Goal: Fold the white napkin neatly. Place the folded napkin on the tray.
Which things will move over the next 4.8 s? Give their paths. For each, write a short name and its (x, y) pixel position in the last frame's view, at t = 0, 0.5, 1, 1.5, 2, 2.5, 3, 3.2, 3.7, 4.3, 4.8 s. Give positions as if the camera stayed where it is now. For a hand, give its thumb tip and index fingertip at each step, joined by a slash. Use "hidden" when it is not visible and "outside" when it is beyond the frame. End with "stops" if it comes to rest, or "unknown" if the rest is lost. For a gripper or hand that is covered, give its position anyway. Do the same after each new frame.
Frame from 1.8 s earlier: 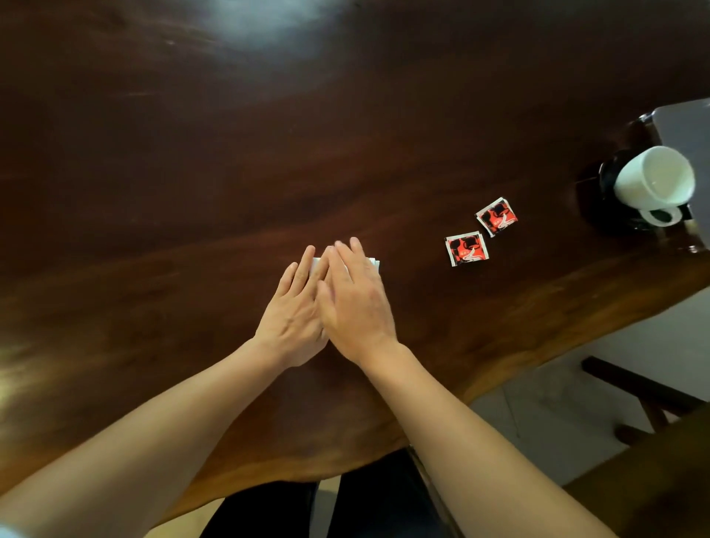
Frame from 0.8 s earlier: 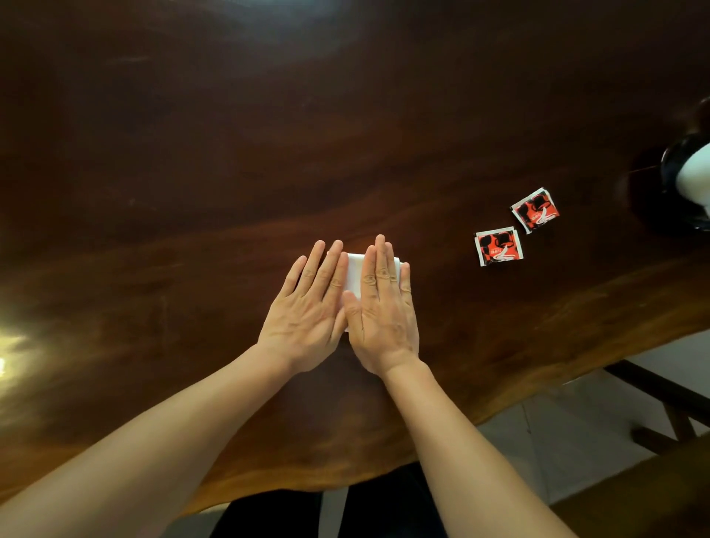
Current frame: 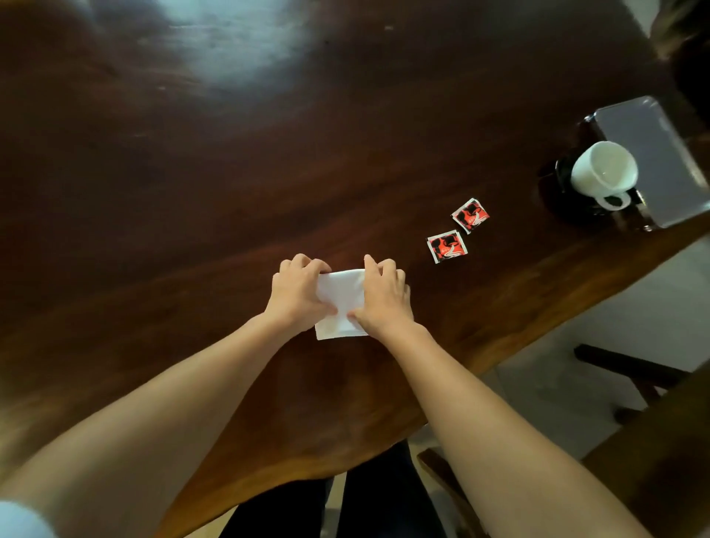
white folded napkin: (344, 304) (359, 318) (552, 290) outside outside outside (703, 134) (686, 125) (647, 120) stops
left hand: (336, 308)/(328, 272) (349, 291)/(351, 303) (539, 242)/(534, 276) outside outside outside/(709, 137) outside/(689, 118) (703, 141)/(673, 129) (659, 131)/(638, 126) (644, 136)/(629, 134) (656, 115)/(643, 118)
right hand: (351, 307)/(370, 255) (378, 301)/(379, 299) (619, 249)/(589, 268) outside outside outside outside/(691, 117) outside/(683, 109) (672, 131)/(658, 124) (673, 141)/(656, 136) (689, 89)/(670, 95)

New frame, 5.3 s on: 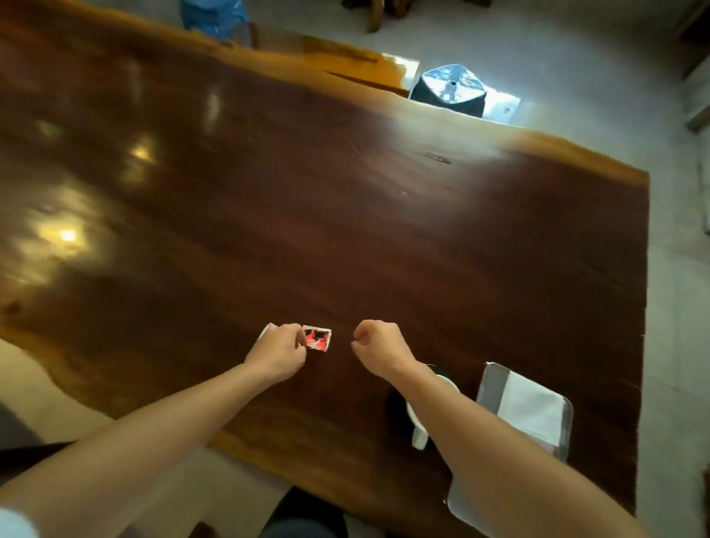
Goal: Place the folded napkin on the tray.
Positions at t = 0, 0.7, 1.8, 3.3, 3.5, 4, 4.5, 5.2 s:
red and black tea bag: (273, 336) (280, 344) (410, 386) (465, 455) (475, 457) (481, 463) (493, 466) (488, 466)
red and black tea bag: (315, 338) (311, 336) (418, 387) (479, 449) (482, 453) (505, 475) (544, 488) (532, 487)
left hand: (301, 345)/(307, 343) (278, 340)/(280, 313) (407, 391)/(413, 391) (474, 463)/(486, 454) (489, 466)/(496, 453) (490, 467)/(499, 463) (501, 487)/(497, 488) (489, 480)/(492, 451)
right hand: (357, 339)/(354, 336) (313, 340)/(314, 323) (422, 394)/(414, 394) (481, 443)/(480, 422) (488, 436)/(490, 427) (516, 481)/(512, 461) (559, 489)/(559, 473) (535, 493)/(537, 472)

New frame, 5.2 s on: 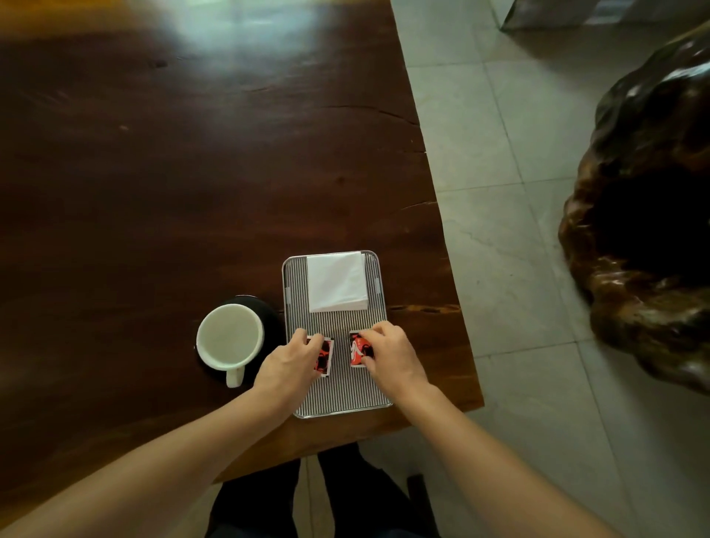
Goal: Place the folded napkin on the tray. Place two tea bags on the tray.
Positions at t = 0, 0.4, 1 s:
right hand: (362, 353)/(360, 333) (362, 363)/(356, 348) (361, 354)/(362, 344)

